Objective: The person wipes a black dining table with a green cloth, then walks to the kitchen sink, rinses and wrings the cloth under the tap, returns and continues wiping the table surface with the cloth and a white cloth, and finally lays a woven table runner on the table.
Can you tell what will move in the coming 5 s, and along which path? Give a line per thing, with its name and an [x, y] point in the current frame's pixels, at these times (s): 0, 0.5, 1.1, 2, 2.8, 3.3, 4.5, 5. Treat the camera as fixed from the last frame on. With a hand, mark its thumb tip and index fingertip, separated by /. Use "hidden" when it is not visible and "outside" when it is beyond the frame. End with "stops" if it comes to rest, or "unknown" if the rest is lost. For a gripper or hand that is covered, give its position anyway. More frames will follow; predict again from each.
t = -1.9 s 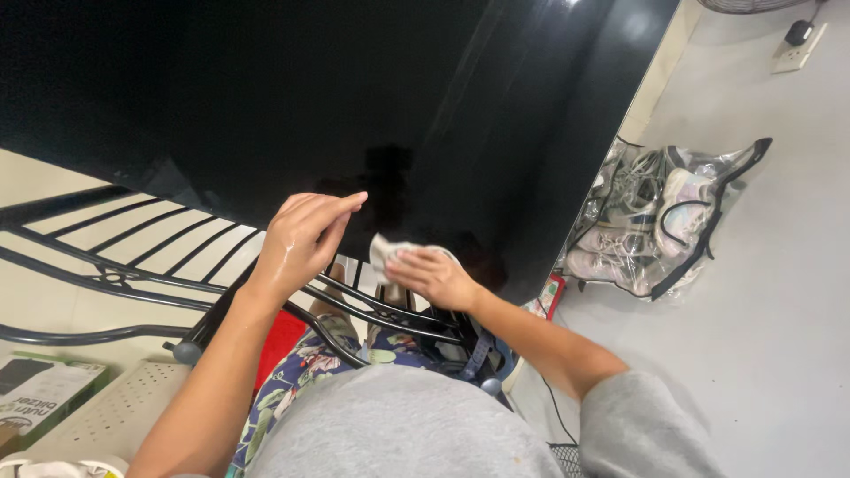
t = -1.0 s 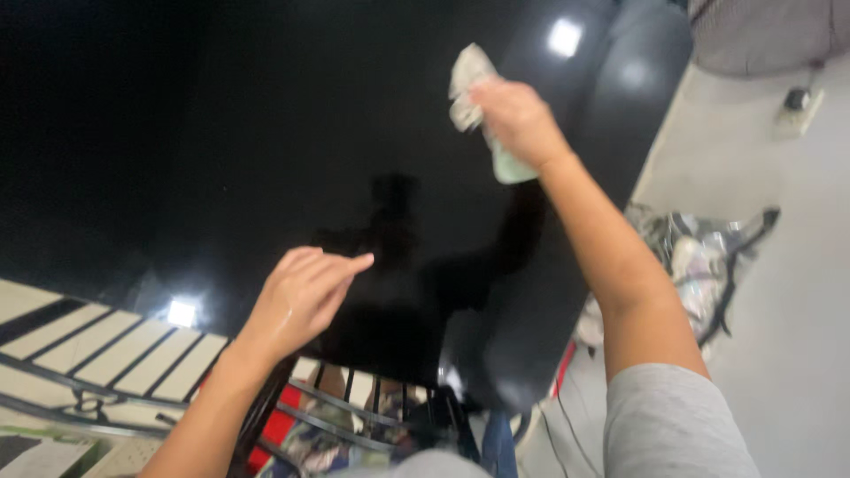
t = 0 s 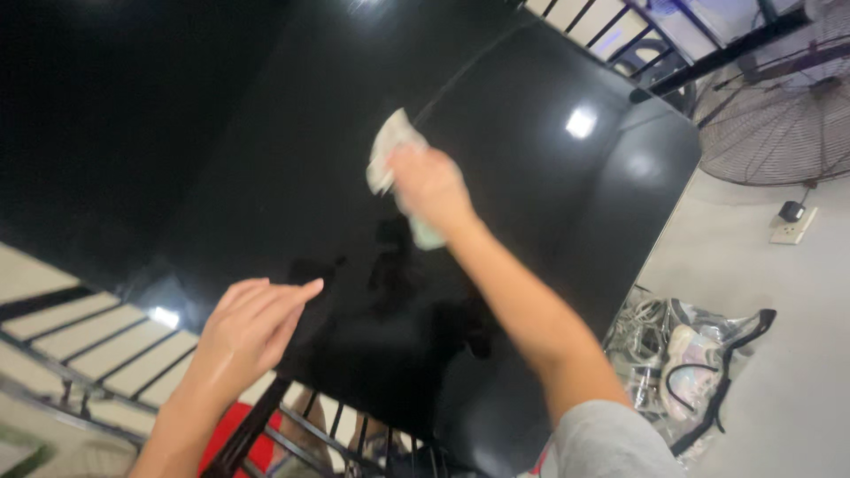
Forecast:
light green cloth: [401, 166] [297, 349] [382, 221] [482, 15] [252, 316] [385, 26] [259, 334] [243, 207]
left hand: [299, 310]/[316, 283] [274, 307]/[288, 284] [211, 311]/[232, 290] [252, 231]/[267, 212] [180, 267]/[196, 241] [181, 283]/[192, 259] [79, 303]/[95, 267] outside/[13, 257]
right hand: [404, 175]/[394, 158] [323, 379]/[296, 366] [384, 225]/[373, 212] outside [256, 324]/[237, 314] [382, 17]/[372, 3] [223, 313]/[196, 295] [254, 218]/[224, 202]

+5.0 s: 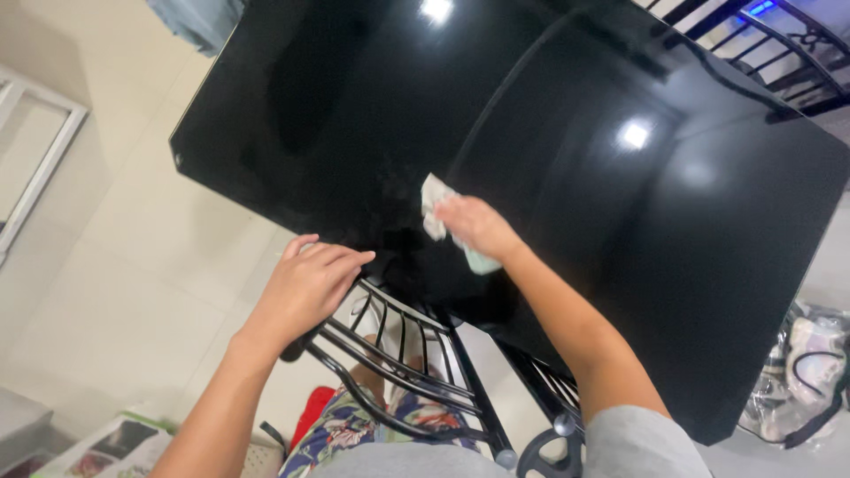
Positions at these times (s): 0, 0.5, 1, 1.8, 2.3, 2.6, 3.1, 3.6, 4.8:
light green cloth: [449, 219] [513, 71] outside [340, 201] [371, 192] [402, 106] outside outside [199, 182]
left hand: [354, 273]/[368, 257] [380, 228]/[393, 217] [382, 211]/[396, 198] [315, 199]/[332, 180] [244, 189]/[265, 175] [243, 168]/[263, 154] [263, 113]/[281, 98] [261, 84]/[281, 62] [136, 101]/[151, 74]
right hand: [455, 228]/[436, 215] [507, 68]/[503, 52] outside [347, 223]/[328, 199] [382, 204]/[359, 187] [400, 113]/[392, 94] outside outside [216, 210]/[188, 189]

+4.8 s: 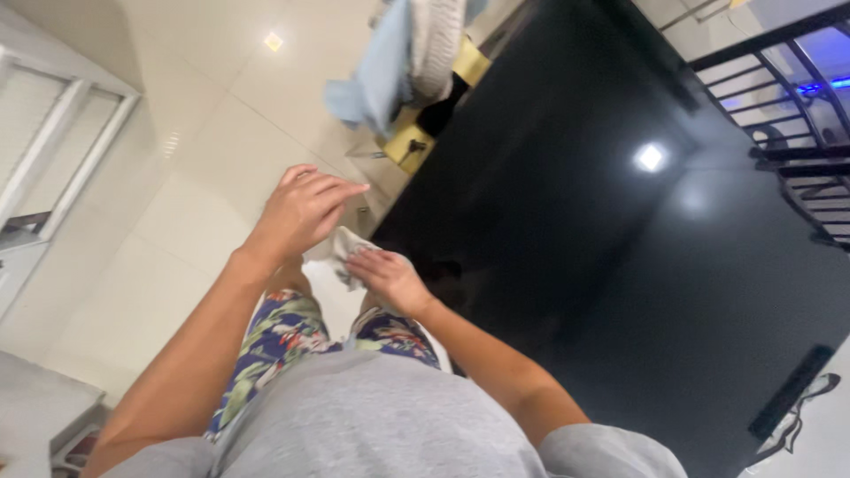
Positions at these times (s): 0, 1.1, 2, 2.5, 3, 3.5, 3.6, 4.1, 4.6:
light green cloth: [353, 255] outside outside hidden hidden hidden hidden hidden hidden
left hand: [339, 207]/[362, 189] outside outside unknown
right hand: [367, 282]/[347, 265] outside outside unknown

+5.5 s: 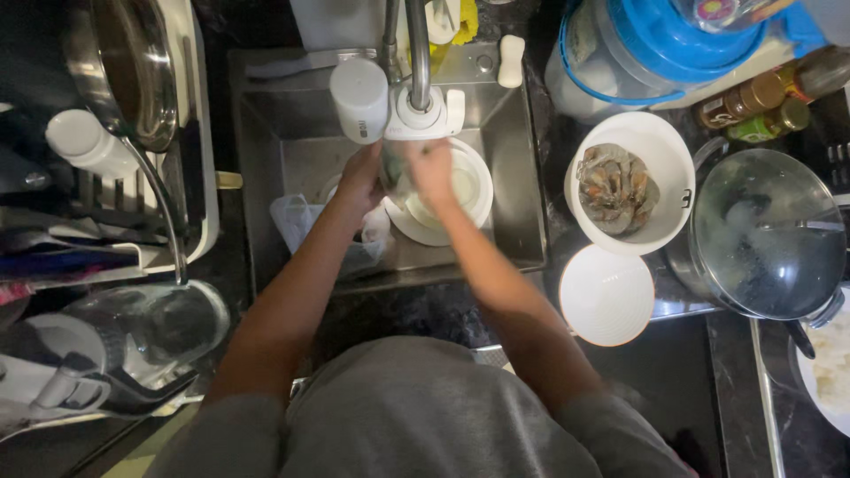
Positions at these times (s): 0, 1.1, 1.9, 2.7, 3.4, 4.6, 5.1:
light green cloth: [397, 173] [401, 163] [405, 174] [405, 141] [403, 159] [411, 155] [384, 151]
left hand: [392, 128]/[403, 130] [385, 113]/[400, 117] [414, 153]/[417, 127] [392, 88]/[415, 95] [397, 131]/[396, 127] [410, 147]/[409, 131] [407, 111]/[426, 115]
right hand: [392, 123]/[399, 129] [406, 115]/[407, 119] [411, 110]/[404, 108] [382, 103]/[390, 116] [421, 107]/[402, 114] [429, 100]/[403, 98] [373, 153]/[383, 118]

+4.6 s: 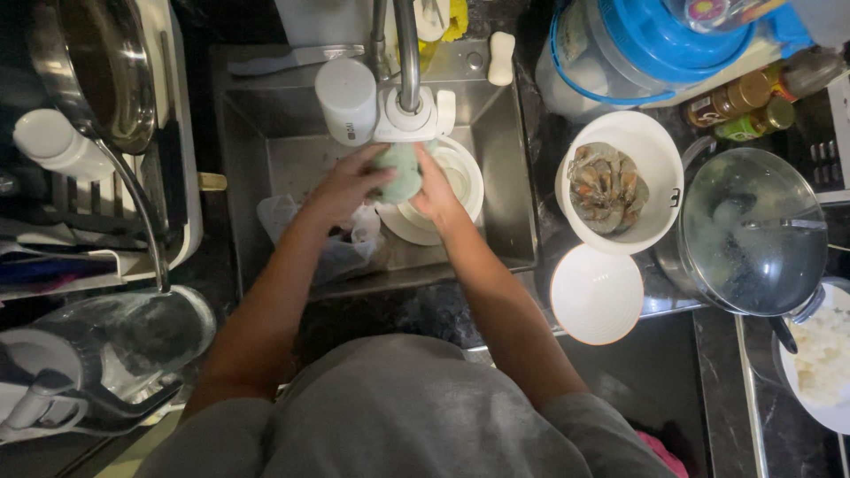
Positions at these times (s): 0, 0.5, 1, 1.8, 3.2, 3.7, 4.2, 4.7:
light green cloth: [397, 173] [369, 170] [416, 175] [370, 180] [386, 153] [408, 158] [386, 158] [413, 170]
left hand: [396, 165]/[395, 146] [393, 128]/[412, 132] [431, 124]/[440, 123] [390, 128]/[419, 120] [414, 111]/[436, 117] [409, 108]/[430, 117] [384, 109]/[398, 110] [420, 121]/[431, 131]
right hand: [415, 118]/[388, 115] [357, 172]/[367, 137] [432, 106]/[423, 116] [349, 154]/[360, 149] [364, 131]/[370, 121] [426, 89]/[404, 88] [382, 120]/[392, 119] [402, 108]/[409, 98]

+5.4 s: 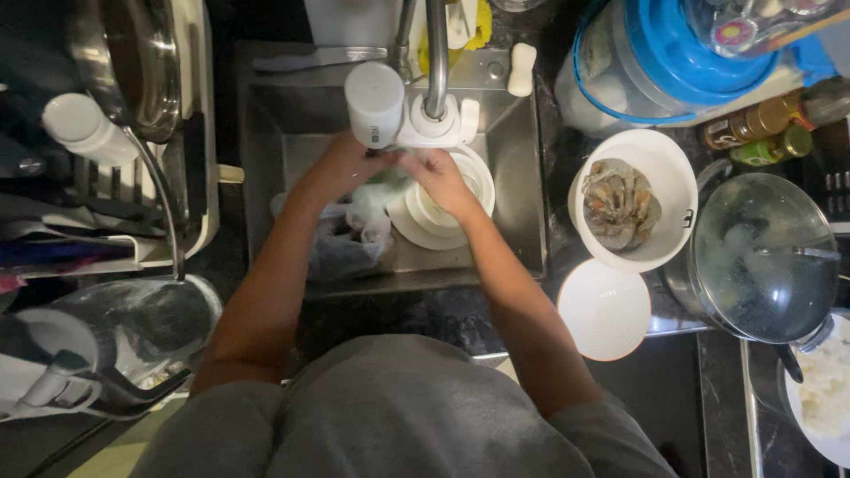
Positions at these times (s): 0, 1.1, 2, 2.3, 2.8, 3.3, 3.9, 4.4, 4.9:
light green cloth: [381, 190] [406, 176] [413, 167] [411, 163] [423, 170] [421, 164] [427, 173] [445, 186] hidden
left hand: [400, 158]/[395, 141] [427, 163]/[407, 124] [397, 134]/[390, 124] [438, 133]/[446, 122] [423, 113]/[427, 119] [401, 94]/[402, 72] [453, 179]/[447, 160] [451, 163]/[451, 169] [466, 219]/[477, 219]
right hand: [394, 150]/[386, 142] [409, 159]/[407, 150] [436, 114]/[417, 105] [415, 121]/[404, 138] [446, 148]/[434, 148] [429, 122]/[416, 113] [435, 140]/[414, 135] [476, 148]/[452, 186] [395, 247]/[405, 246]

